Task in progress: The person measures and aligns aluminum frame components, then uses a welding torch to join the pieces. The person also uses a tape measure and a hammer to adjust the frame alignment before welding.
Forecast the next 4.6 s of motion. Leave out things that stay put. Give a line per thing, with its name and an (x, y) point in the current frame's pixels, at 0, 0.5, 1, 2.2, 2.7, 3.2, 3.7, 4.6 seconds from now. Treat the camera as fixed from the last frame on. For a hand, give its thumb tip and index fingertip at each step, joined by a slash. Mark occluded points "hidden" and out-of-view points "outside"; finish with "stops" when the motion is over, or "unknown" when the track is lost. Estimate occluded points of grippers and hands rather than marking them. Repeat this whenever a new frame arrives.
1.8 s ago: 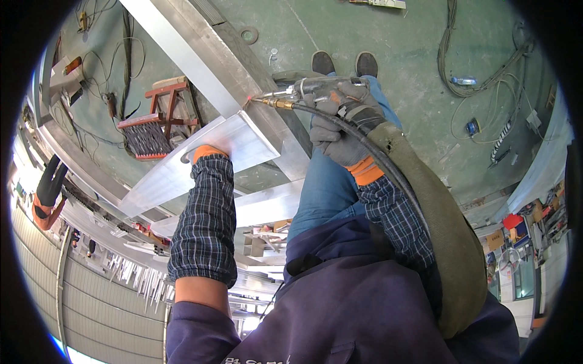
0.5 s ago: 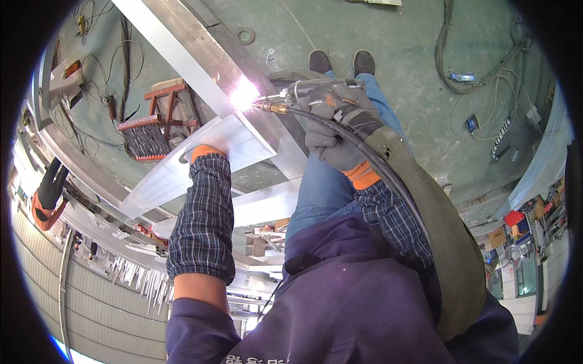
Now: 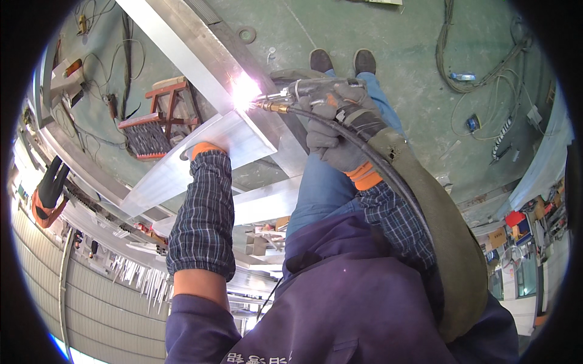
handheld welding torch with hose: (319, 90) (320, 91) (330, 81) (312, 72) (311, 71) (310, 73) (312, 76) (312, 79)
left hand: (216, 141)/(211, 138) (219, 138)/(212, 136) (199, 151)/(203, 153) (259, 101)/(275, 92) (256, 102)/(271, 91) (256, 107)/(271, 94) (273, 123)/(266, 95) (269, 113)/(275, 100)
right hand: (346, 86)/(315, 102) (345, 86)/(311, 101) (360, 80)/(323, 88) (336, 75)/(307, 88) (332, 72)/(302, 89) (331, 65)/(296, 87) (334, 72)/(295, 93) (338, 73)/(300, 92)

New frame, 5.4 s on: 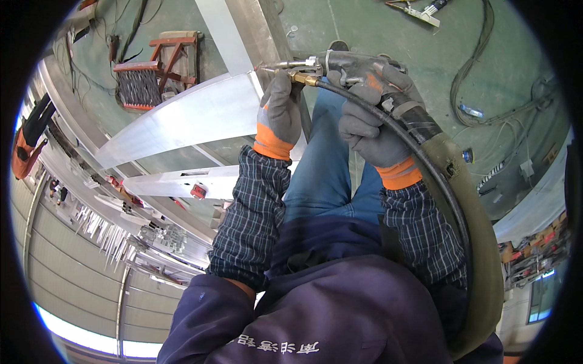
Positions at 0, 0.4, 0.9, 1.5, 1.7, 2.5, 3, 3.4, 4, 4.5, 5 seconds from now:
handheld welding torch with hose: (346, 66) (345, 67) (345, 68) (346, 68) (350, 69) (350, 67) (352, 67) (357, 63) (434, 52) hidden hidden
left hand: (288, 86)/(296, 70) (272, 77)/(296, 73) (282, 85)/(293, 74) (276, 85)/(289, 73) (285, 92)/(295, 79) (287, 85)/(299, 74) (283, 84)/(297, 73) (283, 79)/(302, 70) (312, 117)/(333, 108) (276, 66)/(301, 59) (271, 90)/(286, 90)
right hand: (382, 79)/(369, 83) (379, 77)/(339, 74) (381, 77)/(340, 76) (382, 81)/(364, 85) (389, 87)/(374, 90) (394, 83)/(361, 79) (389, 78)/(365, 77) (400, 78)/(385, 81) (496, 77)/(437, 95) unknown

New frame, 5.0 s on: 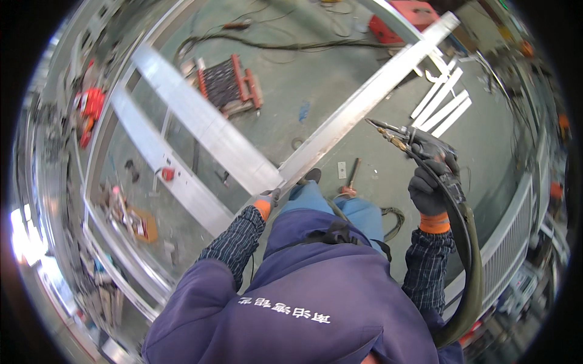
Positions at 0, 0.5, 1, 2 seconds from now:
handheld welding torch with hose: (423, 142) (408, 116) (449, 143) (463, 214)
left hand: (276, 190)/(277, 195) (300, 206)/(300, 210) (386, 192)/(381, 176) (416, 242)/(405, 233)
right hand: (450, 156)/(440, 166) (433, 113)/(406, 127) (462, 135)/(453, 150) (471, 201)/(460, 226)

